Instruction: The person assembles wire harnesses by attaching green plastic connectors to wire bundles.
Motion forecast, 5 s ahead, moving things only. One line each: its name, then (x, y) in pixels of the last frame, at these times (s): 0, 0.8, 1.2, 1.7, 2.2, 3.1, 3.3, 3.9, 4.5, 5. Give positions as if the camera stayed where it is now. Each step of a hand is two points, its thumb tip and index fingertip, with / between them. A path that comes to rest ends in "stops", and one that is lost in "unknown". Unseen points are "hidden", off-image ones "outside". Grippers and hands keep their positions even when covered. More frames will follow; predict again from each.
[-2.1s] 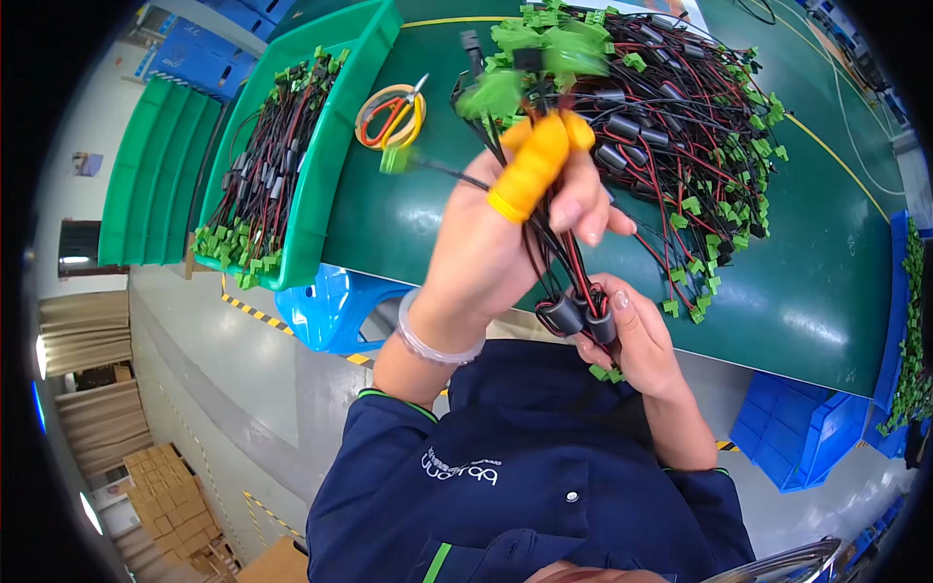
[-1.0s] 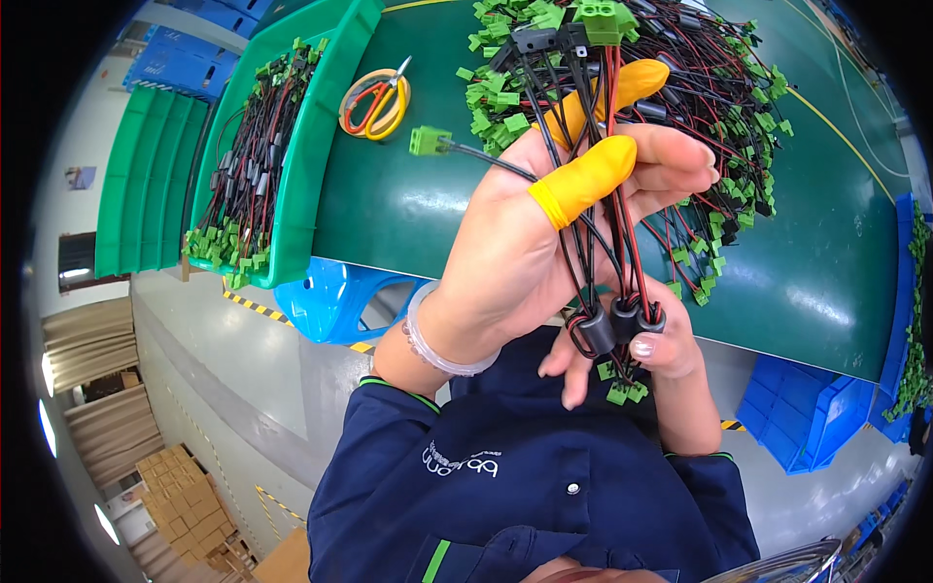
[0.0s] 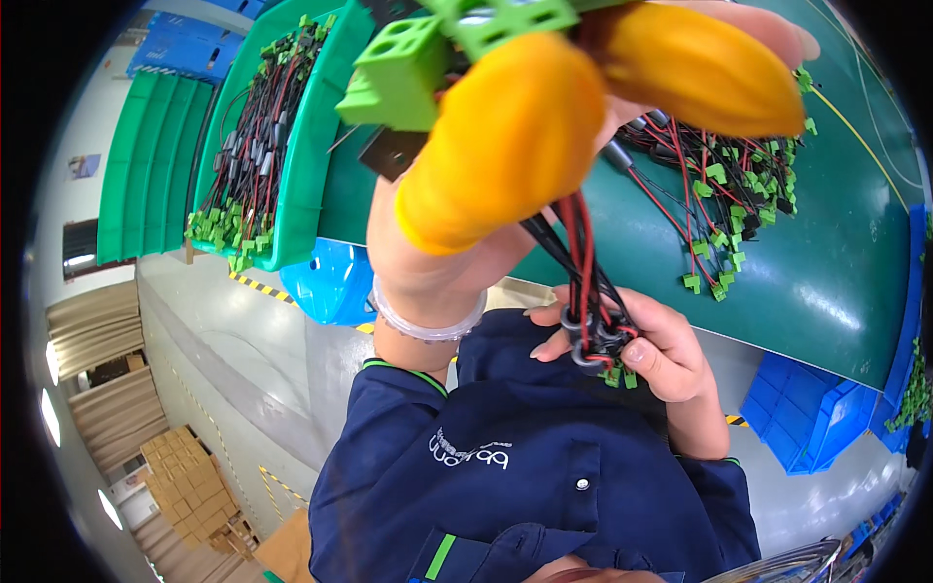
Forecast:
bundle of black and red wire harnesses with green connectors: (576, 248) (614, 229) (620, 223) (616, 182) (607, 178) (622, 174) (630, 183) (623, 184) (627, 190) (620, 192)
left hand: (435, 73)/(541, 28) (639, 90)/(696, 51) (656, 42)/(688, 24) (643, 54)/(665, 48) (610, 45)/(648, 59) (628, 57)/(643, 46) (599, 42)/(644, 53) (620, 54)/(650, 50) (642, 80)/(653, 61) (598, 53)/(621, 46)
right hand: (635, 347)/(570, 293) (615, 354)/(619, 266) (674, 286)/(574, 259) (646, 94)/(639, 88) (641, 111)/(644, 106) (654, 101)/(650, 101) (637, 96)/(632, 99) (636, 108)/(659, 126) (639, 106)/(637, 104) (630, 121)/(637, 122)

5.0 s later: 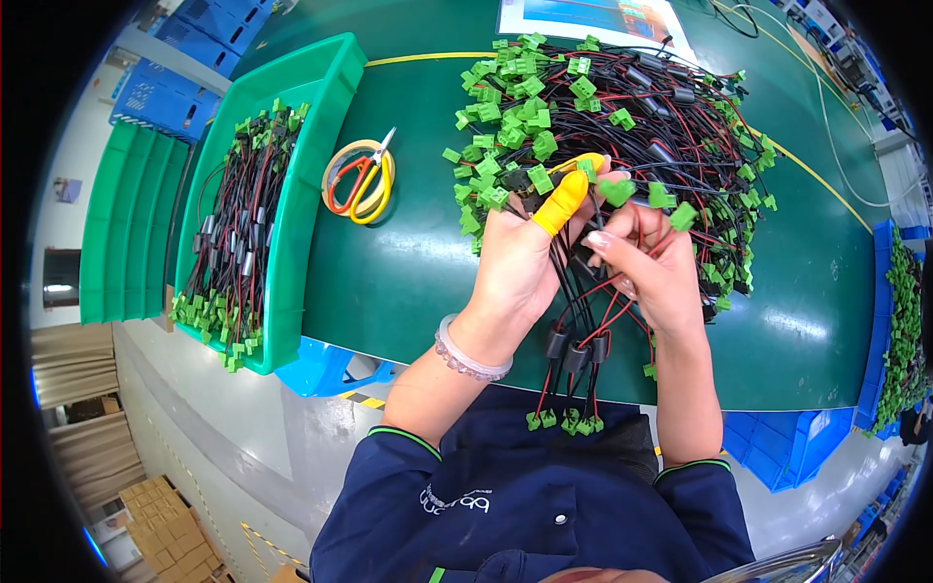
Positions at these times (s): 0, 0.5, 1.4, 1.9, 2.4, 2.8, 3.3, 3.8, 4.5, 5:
bundle of black and red wire harnesses with green connectors: (583, 313) (586, 311) (586, 314) (583, 315) (579, 313) (581, 311) (583, 314) (581, 325) (624, 392) (187, 233)
left hand: (567, 177)/(589, 157) (577, 185)/(595, 163) (560, 166)/(605, 151) (572, 176)/(596, 152) (542, 159)/(570, 131) (525, 154)/(584, 141) (554, 175)/(606, 155) (596, 197)/(619, 166) (637, 365)/(661, 307) (206, 228)/(227, 181)
right hand: (594, 242)/(601, 242) (597, 231)/(592, 212) (588, 236)/(605, 230) (593, 244)/(606, 226) (585, 266)/(638, 255) (579, 248)/(583, 220) (578, 245)/(586, 227) (563, 269)/(572, 250) (763, 317)/(739, 322) (675, 342)/(651, 311)

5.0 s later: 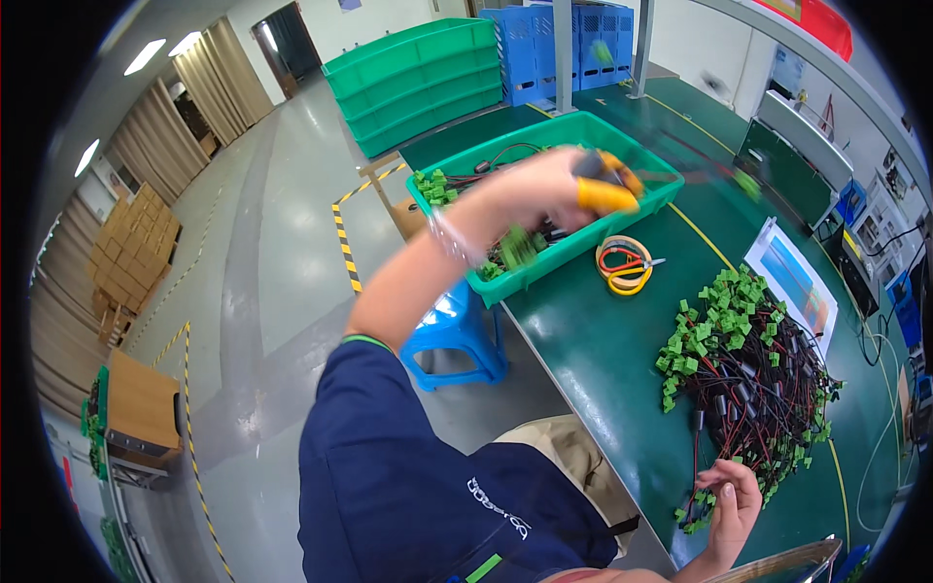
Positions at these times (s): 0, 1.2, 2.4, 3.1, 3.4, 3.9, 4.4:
bundle of black and red wire harnesses with green connectors: hidden (730, 391) (810, 455) (715, 429) (767, 437) (825, 555) outside
single wire harness with green connectors: hidden hidden (657, 460) (647, 461) (635, 463) (644, 438) (681, 433)
left hand: (621, 203)/(630, 194) (598, 473)/(641, 447) (669, 422)/(686, 408) (647, 406)/(678, 420) (641, 401)/(670, 415) (642, 371)/(662, 358) (726, 378)/(749, 412)
right hand: (725, 485)/(721, 463) (731, 409)/(742, 393) (841, 416)/(835, 403) (706, 415)/(709, 393) (797, 398)/(792, 398) unknown

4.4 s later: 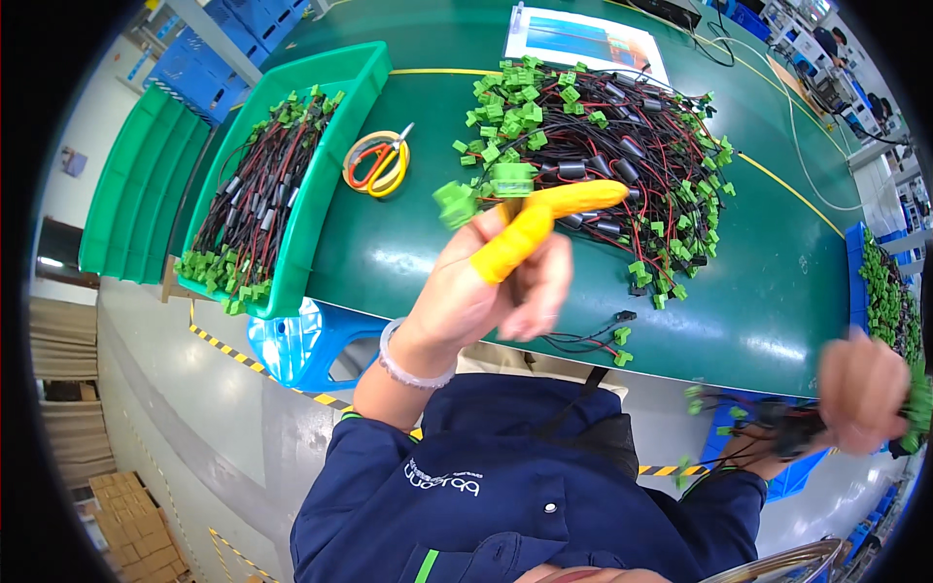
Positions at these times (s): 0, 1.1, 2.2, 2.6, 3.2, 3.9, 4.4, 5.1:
bundle of black and red wire harnesses with green connectors: (799, 430) (573, 291) (551, 292) (562, 292) (581, 307) (572, 328) (588, 337) (598, 338)
left hand: (514, 199)/(592, 205) (575, 174)/(602, 179) (586, 221)/(597, 208) (599, 225)/(607, 198) (592, 220)/(633, 247) (626, 331)/(617, 329) (635, 298)/(648, 331) (620, 264)/(665, 270)
right hand: (880, 436)/(869, 437) (596, 216)/(597, 178) (619, 223)/(628, 175) (624, 195)/(626, 155) (623, 233)/(597, 175) (589, 300)/(614, 237) (648, 282)/(643, 218) (641, 294)/(650, 246)

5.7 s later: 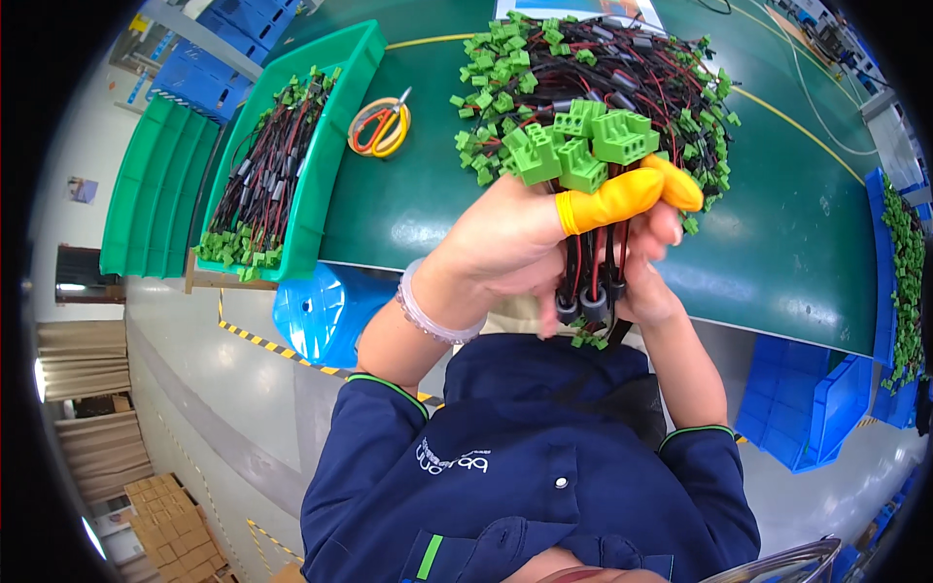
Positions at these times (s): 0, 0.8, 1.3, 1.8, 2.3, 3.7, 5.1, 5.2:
bundle of black and red wire harnesses with green connectors: (590, 270) (604, 267) (554, 181) (575, 192) (566, 181) (575, 184) stops
left hand: (627, 173)/(672, 192) (636, 115)/(671, 151) (523, 12)/(567, 32) (568, 62)/(618, 76) (558, 78)/(593, 81) (571, 93)/(589, 84) (572, 90)/(597, 87) (556, 83)/(596, 90)
right hand: (641, 249)/(546, 269) (635, 263)/(565, 279) (571, 292)/(554, 284) (585, 118)/(582, 117) (569, 131)/(577, 132) (571, 131)/(580, 128) (581, 136)/(591, 139) (579, 134)/(589, 138)

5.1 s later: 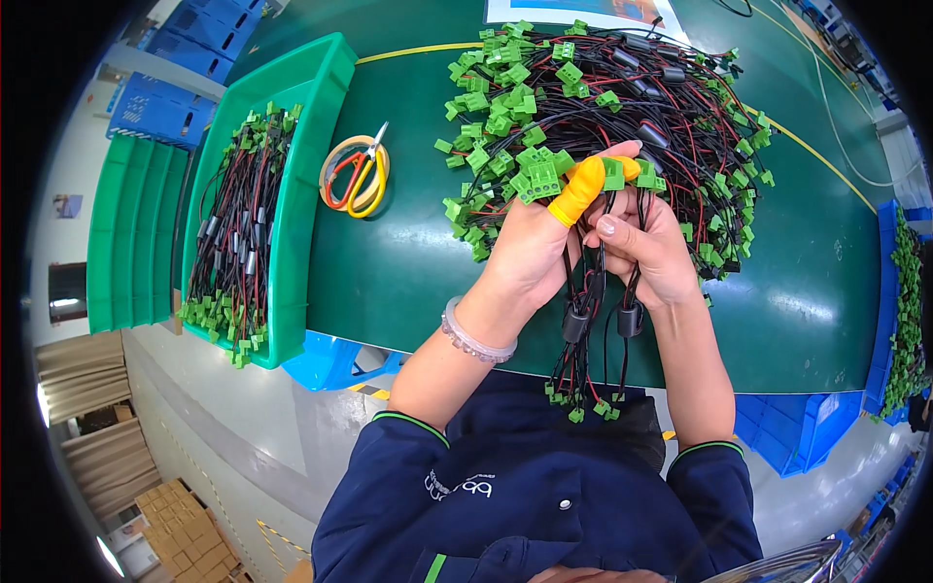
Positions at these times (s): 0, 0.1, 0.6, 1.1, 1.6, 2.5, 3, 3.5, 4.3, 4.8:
left hand: (594, 165)/(623, 152) (573, 152)/(620, 153) (567, 147)/(625, 140) (587, 164)/(617, 148) (582, 160)/(603, 143) (584, 159)/(602, 142) (575, 152)/(606, 135) (546, 138)/(606, 137) (575, 160)/(611, 151) (563, 147)/(607, 142)
right hand: (598, 220)/(609, 222) (597, 220)/(608, 222) (596, 207)/(596, 196) (608, 209)/(617, 195) (601, 207)/(610, 196) (608, 207)/(609, 213) (602, 217)/(608, 208) (573, 224)/(577, 201) (602, 221)/(582, 228) (577, 222)/(588, 205)

